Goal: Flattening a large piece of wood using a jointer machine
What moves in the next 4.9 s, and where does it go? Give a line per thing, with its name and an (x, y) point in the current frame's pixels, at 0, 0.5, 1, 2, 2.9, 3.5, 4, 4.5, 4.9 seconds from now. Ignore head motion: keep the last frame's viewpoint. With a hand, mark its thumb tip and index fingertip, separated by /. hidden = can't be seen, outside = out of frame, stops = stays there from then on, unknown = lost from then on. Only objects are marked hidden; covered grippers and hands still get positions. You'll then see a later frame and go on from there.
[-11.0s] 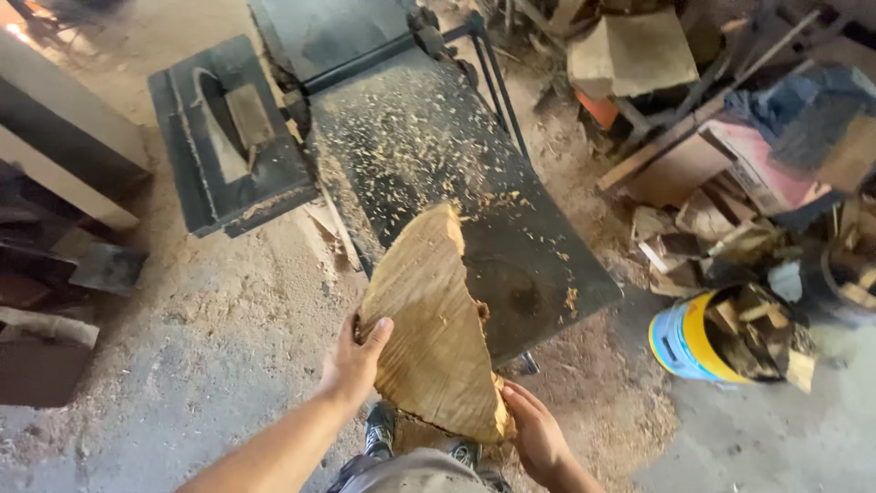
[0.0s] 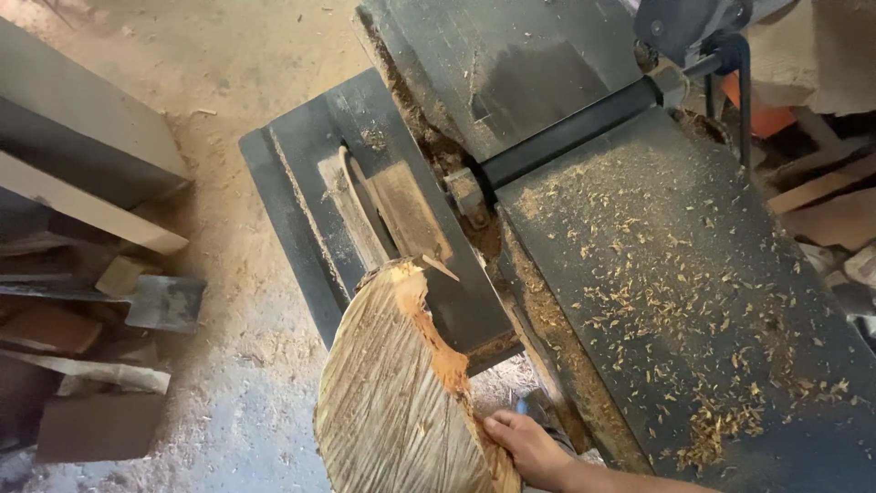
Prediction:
half-round wood slab: hidden (398, 400) (399, 401) (393, 392) (392, 386) (390, 385) (389, 380) (387, 378) (387, 398)

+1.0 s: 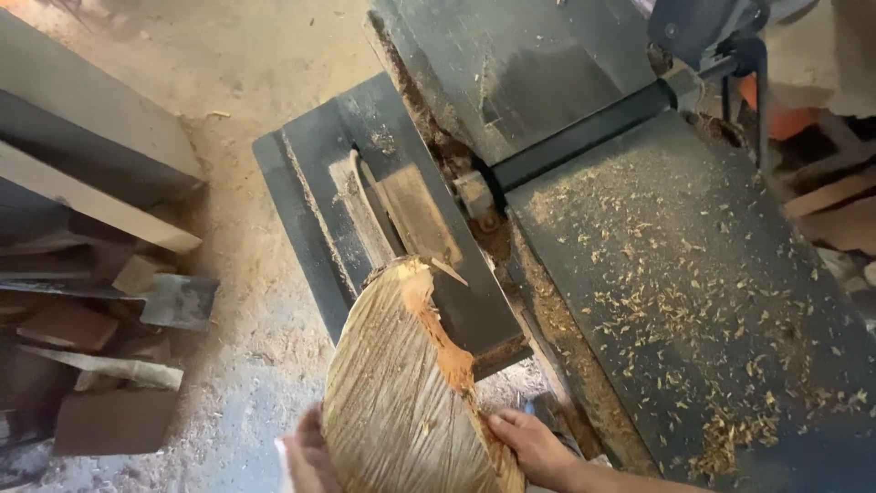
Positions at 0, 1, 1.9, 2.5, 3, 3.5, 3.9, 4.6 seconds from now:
half-round wood slab: (407, 398) (401, 390) (400, 384) (398, 383) (397, 378) (395, 376) (395, 396) (377, 451)
right hand: (488, 416)/(499, 437) (485, 410)/(477, 428) (483, 407)/(476, 425) (481, 403)/(474, 422) (481, 403)/(480, 419) (479, 403)/(481, 421) (477, 422)/(477, 440) outside

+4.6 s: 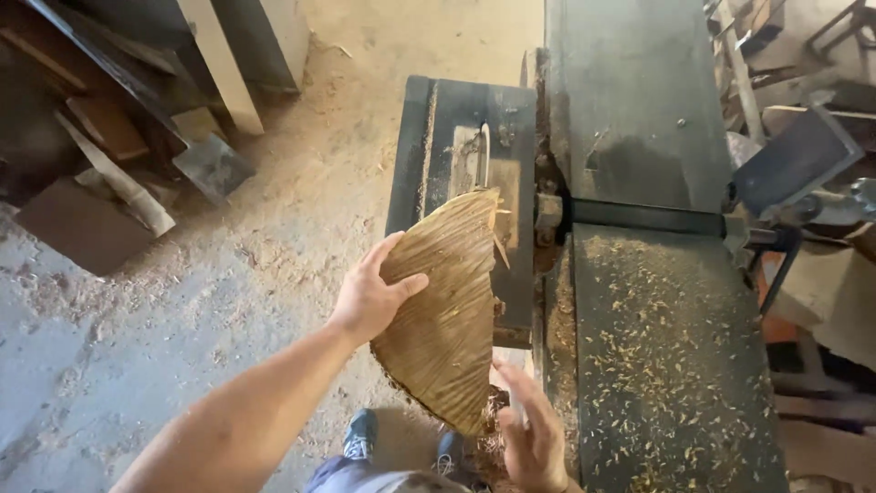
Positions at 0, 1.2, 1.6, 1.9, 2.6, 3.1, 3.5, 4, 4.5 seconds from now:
half-round wood slab: (441, 308) (448, 280) (454, 270) (452, 268) (454, 263) (445, 267) (443, 267) (444, 261) (443, 260)
left hand: (423, 276)/(399, 234) (443, 387)/(463, 352) (449, 360)/(472, 340) (451, 358)/(472, 338) (454, 358)/(473, 333) (450, 351)/(468, 332) (450, 347)/(468, 329) stops
right hand: (501, 412)/(502, 373) (440, 390)/(437, 357) (455, 377)/(438, 355) (446, 385)/(439, 353) (448, 376)/(438, 343) (448, 376)/(448, 342) (448, 376)/(448, 342) (450, 366)/(450, 332) (452, 365)/(452, 332)

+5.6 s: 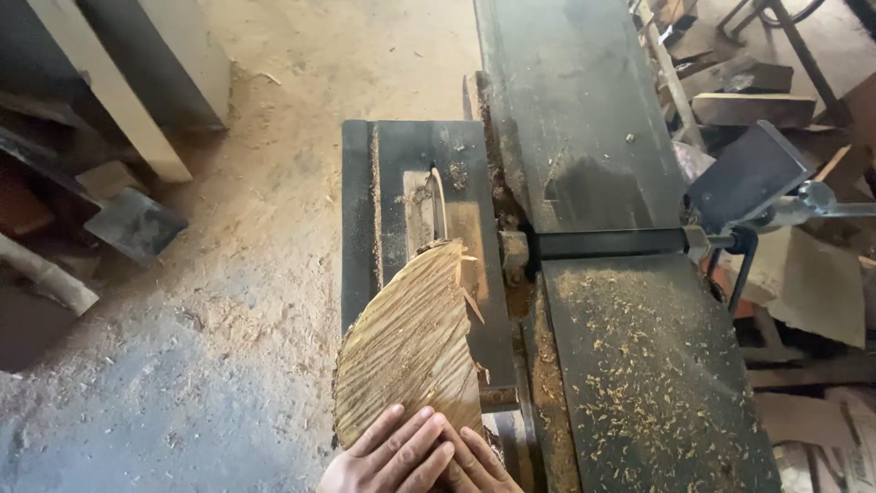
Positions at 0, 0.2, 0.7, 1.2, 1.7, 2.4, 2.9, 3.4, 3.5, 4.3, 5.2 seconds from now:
half-round wood slab: (411, 359) (408, 359) (406, 356) (405, 353) (406, 349) (406, 350) (405, 348) (406, 344) (407, 344) (410, 337) (432, 393)
left hand: (428, 473)/(449, 445) (426, 476)/(447, 441) (423, 474)/(442, 439) (420, 468)/(443, 439) (422, 467)/(442, 434) (421, 460)/(442, 433) (421, 457)/(441, 431) (419, 458)/(442, 428) (418, 457)/(442, 428) (422, 458)/(446, 426) (457, 490)/(455, 430)
right hand: (436, 487)/(428, 441) (428, 486)/(426, 438) (432, 479)/(430, 436) (433, 477)/(431, 434) (438, 475)/(430, 434) (435, 473)/(431, 430) (435, 472)/(426, 431) (430, 476)/(423, 430) (430, 477)/(419, 434) (432, 474)/(416, 445) outside/(427, 464)

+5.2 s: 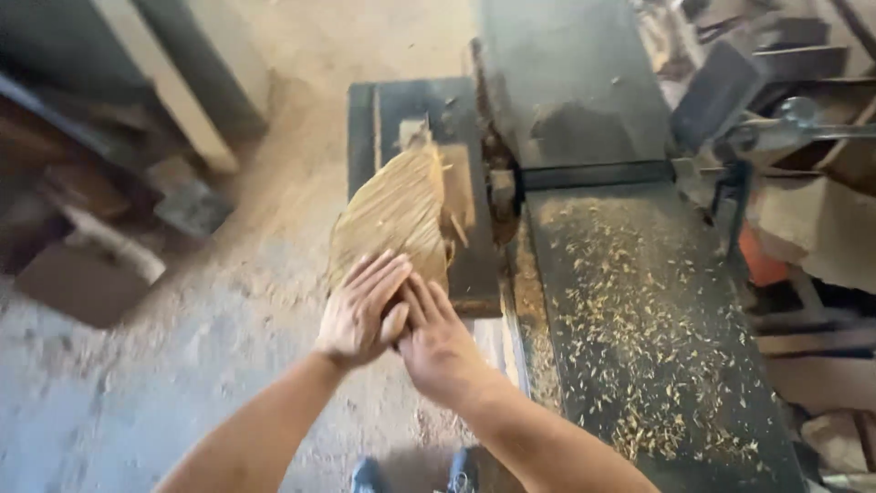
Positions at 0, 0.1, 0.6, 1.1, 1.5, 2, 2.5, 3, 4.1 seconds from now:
half-round wood slab: (391, 241) (392, 250) (367, 272) (360, 278) (358, 276) (356, 275) (362, 275) (372, 280) (384, 272)
left hand: (408, 309)/(410, 269) (403, 309)/(407, 272) (380, 322)/(386, 296) (381, 324)/(385, 293) (381, 327)/(383, 293) (383, 326)/(383, 291) (384, 320)/(387, 289) (387, 325)/(390, 297) (394, 314)/(399, 288)
right hand: (394, 351)/(391, 302) (387, 366)/(394, 304) (377, 363)/(383, 312) (364, 365)/(367, 320) (366, 363)/(370, 323) (358, 364)/(368, 323) (387, 334)/(396, 336) (396, 325)/(401, 327) (407, 320)/(411, 328)

